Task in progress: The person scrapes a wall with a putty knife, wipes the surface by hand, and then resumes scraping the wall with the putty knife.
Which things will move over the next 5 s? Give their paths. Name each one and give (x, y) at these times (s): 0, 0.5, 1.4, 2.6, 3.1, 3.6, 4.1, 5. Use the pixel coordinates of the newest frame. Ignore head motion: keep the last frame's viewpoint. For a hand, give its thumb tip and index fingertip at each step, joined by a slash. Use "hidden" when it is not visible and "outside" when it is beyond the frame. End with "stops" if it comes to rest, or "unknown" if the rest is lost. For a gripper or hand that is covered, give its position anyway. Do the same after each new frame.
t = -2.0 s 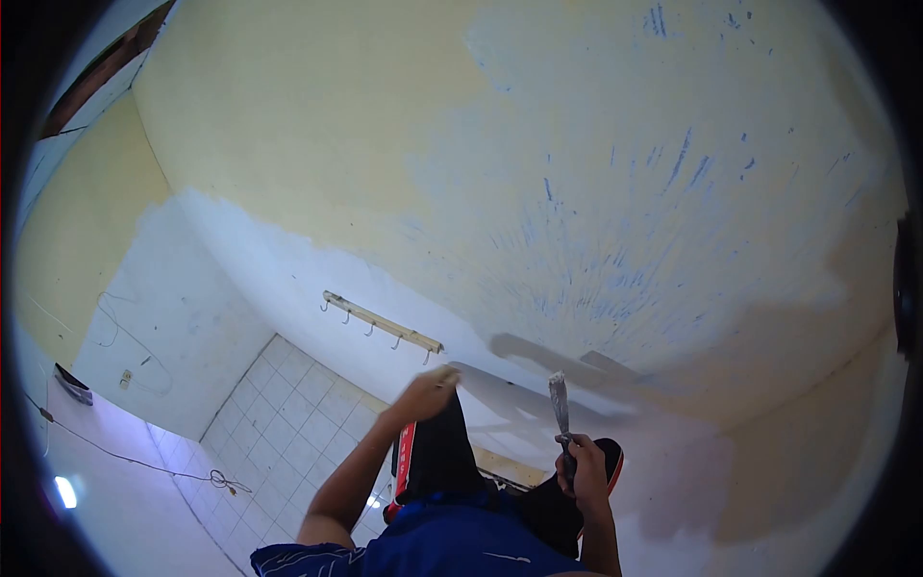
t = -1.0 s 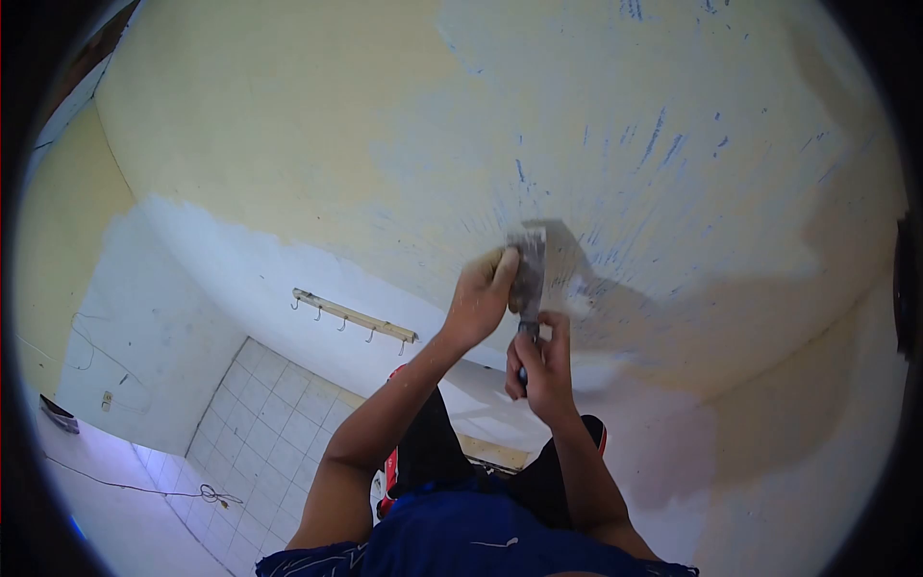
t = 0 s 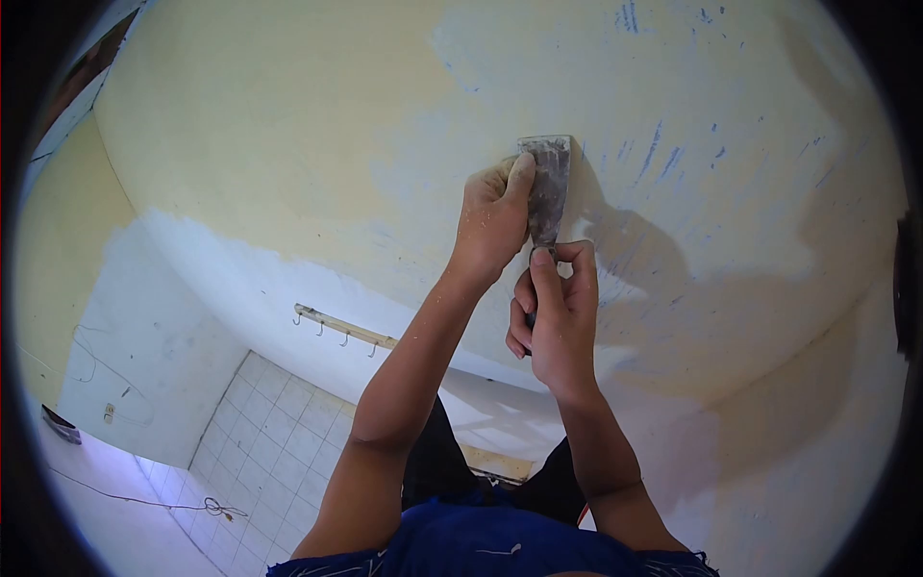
metal putty knife with black handle: (544, 234) (549, 243) (543, 209) (536, 248) (523, 242) (520, 240) (514, 258) (513, 245)
left hand: (528, 159)/(549, 195) (532, 163)/(543, 203) (521, 125)/(542, 161) (514, 167)/(529, 210) (499, 162)/(518, 202) (492, 168)/(509, 209) (494, 183)/(508, 224) (494, 167)/(516, 205)
right hand: (543, 252)/(546, 266) (547, 255)/(550, 269) (542, 221)/(546, 238) (531, 264)/(538, 271) (515, 257)/(525, 264) (514, 259)/(520, 265) (509, 271)/(517, 275) (507, 260)/(513, 264)

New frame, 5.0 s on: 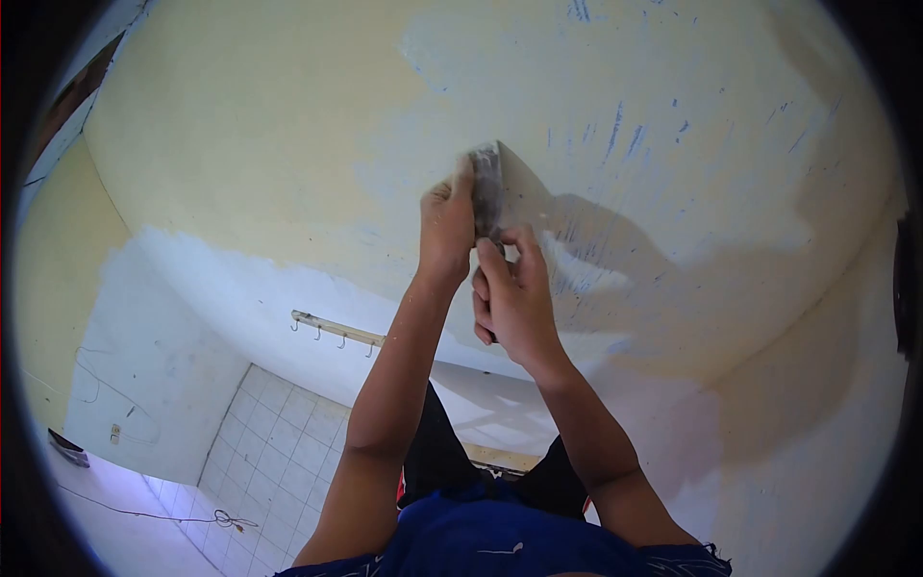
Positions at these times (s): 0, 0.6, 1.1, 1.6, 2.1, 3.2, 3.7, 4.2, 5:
metal putty knife with black handle: (487, 231) (565, 213) (555, 225) (563, 229) (566, 208) (541, 407) (594, 414) (594, 424) (703, 277)
left hand: (466, 159)/(489, 193) (546, 146)/(559, 185) (541, 162)/(550, 199) (549, 164)/(553, 205) (546, 146)/(558, 187) (444, 267)/(455, 287) (608, 180)/(598, 114) (673, 262)/(714, 221) (723, 227)/(704, 255)
right hand: (481, 244)/(488, 248) (563, 222)/(570, 237) (549, 236)/(556, 250) (563, 236)/(566, 252) (566, 218)/(570, 234) (551, 424)/(556, 426) (594, 427)/(598, 431) (601, 435)/(594, 442) (702, 294)/(698, 286)

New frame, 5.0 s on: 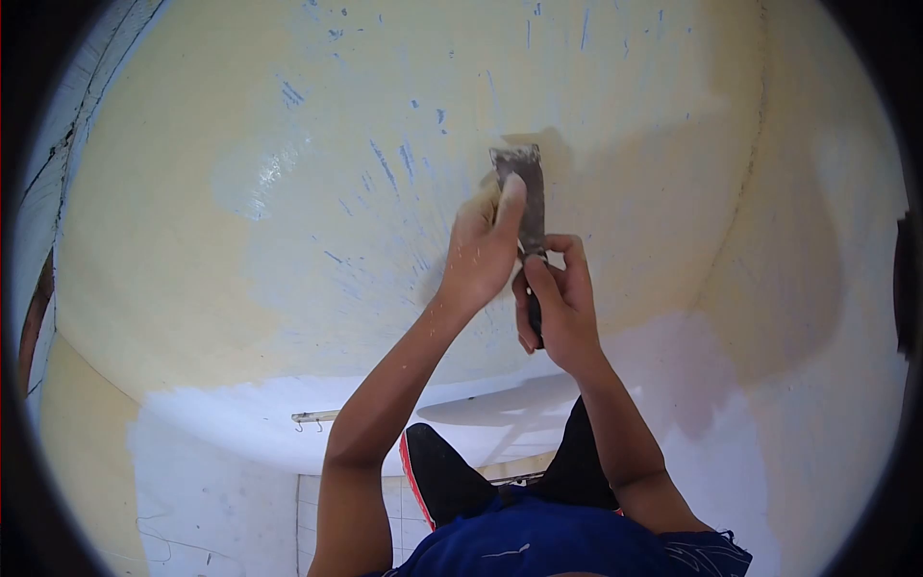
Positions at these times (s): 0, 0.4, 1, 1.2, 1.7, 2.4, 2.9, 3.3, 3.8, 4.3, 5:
metal putty knife with black handle: (531, 241) (517, 216) (519, 214) (520, 202) (515, 199) (519, 193) (518, 189) (517, 174) (521, 168) (526, 176) (537, 157)
left hand: (520, 182)/(529, 216) (494, 148)/(502, 195) (492, 146)/(501, 192) (490, 137)/(505, 181) (490, 130)/(501, 177) (488, 127)/(505, 172) (489, 115)/(505, 161) (487, 98)/(504, 146) (492, 97)/(508, 148) (495, 98)/(511, 148) (506, 86)/(525, 138)
right hand: (531, 259)/(533, 250) (510, 227)/(521, 229) (516, 219)/(521, 223) (514, 210)/(523, 216) (511, 206)/(518, 213) (511, 200)/(517, 209) (509, 193)/(517, 200) (510, 178)/(518, 187) (516, 171)/(522, 179) (522, 179)/(529, 189) (535, 161)/(538, 173)

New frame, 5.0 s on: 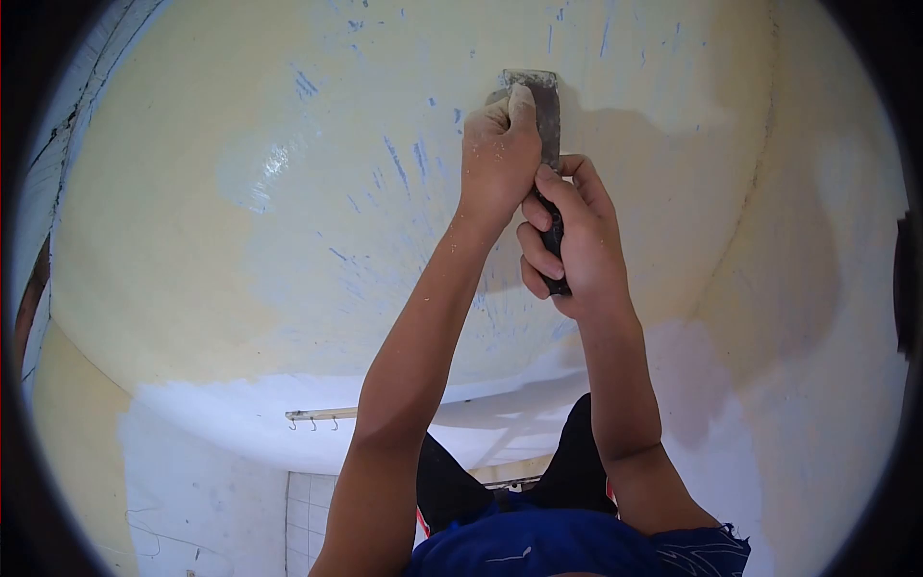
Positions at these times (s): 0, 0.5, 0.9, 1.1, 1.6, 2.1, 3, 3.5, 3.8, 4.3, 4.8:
metal putty knife with black handle: (548, 164) (561, 181) (571, 172) (574, 160) (580, 143) (584, 151) (590, 182) (583, 199) (580, 201) (582, 184) (584, 168)
left hand: (520, 92)/(536, 144) (534, 102)/(543, 155) (545, 93)/(552, 148) (548, 86)/(555, 140) (552, 73)/(561, 127) (560, 82)/(562, 134) (566, 104)/(572, 156) (561, 121)/(567, 171) (556, 122)/(565, 173) (556, 109)/(562, 164) (558, 91)/(571, 144)
right hand: (547, 169)/(549, 180) (558, 185)/(560, 195) (570, 172)/(573, 184) (573, 156)/(576, 170) (580, 141)/(584, 155) (584, 152)/(588, 165) (590, 182)/(591, 195) (582, 202)/(585, 212) (580, 205)/(580, 215) (579, 185)/(583, 196) (581, 167)/(584, 177)

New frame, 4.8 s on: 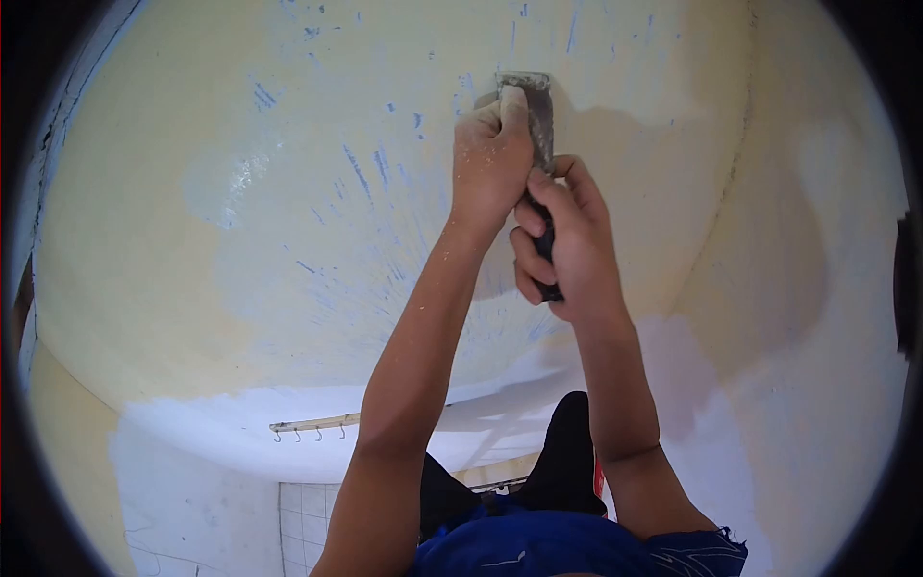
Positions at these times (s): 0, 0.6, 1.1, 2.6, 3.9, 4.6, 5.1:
metal putty knife with black handle: (542, 170) (574, 206) (596, 176) (601, 176) (599, 197) (593, 205) (594, 189)
left hand: (515, 92)/(530, 146) (556, 133)/(554, 180) (576, 100)/(576, 144) (578, 101)/(578, 152) (579, 125)/(578, 169) (574, 133)/(572, 180) (572, 121)/(569, 166)
right hand: (537, 170)/(542, 180) (572, 209)/(574, 219) (598, 176)/(602, 189) (603, 179)/(608, 195) (601, 198)/(603, 210) (590, 210)/(596, 221) (593, 194)/(595, 204)

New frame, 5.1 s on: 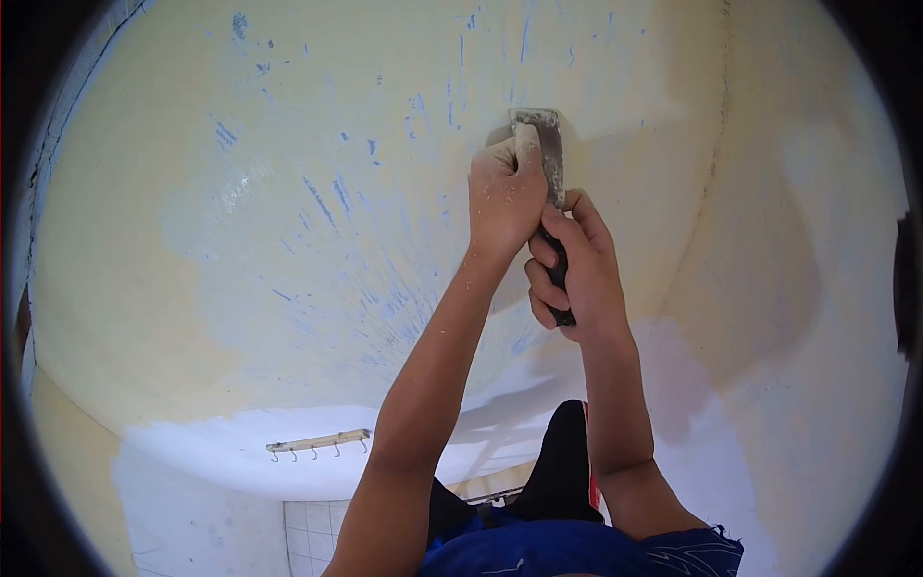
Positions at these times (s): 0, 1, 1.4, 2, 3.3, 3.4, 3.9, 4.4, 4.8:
metal putty knife with black handle: (554, 203) (536, 233) (546, 218) (530, 269) (520, 277) (517, 282) (520, 251) (502, 261) (490, 255)
left hand: (529, 134)/(529, 181) (513, 162)/(516, 210) (522, 148)/(525, 197) (511, 205)/(509, 245) (499, 215)/(499, 261) (496, 220)/(496, 267) (494, 183)/(500, 233) (476, 195)/(484, 249) (466, 189)/(473, 243)
right hand: (550, 209)/(554, 219) (532, 244)/(536, 249) (546, 222)/(550, 232) (531, 271)/(532, 278) (515, 287)/(521, 292) (513, 290)/(520, 296) (514, 258)/(521, 265) (497, 270)/(507, 276) (485, 266)/(495, 272)

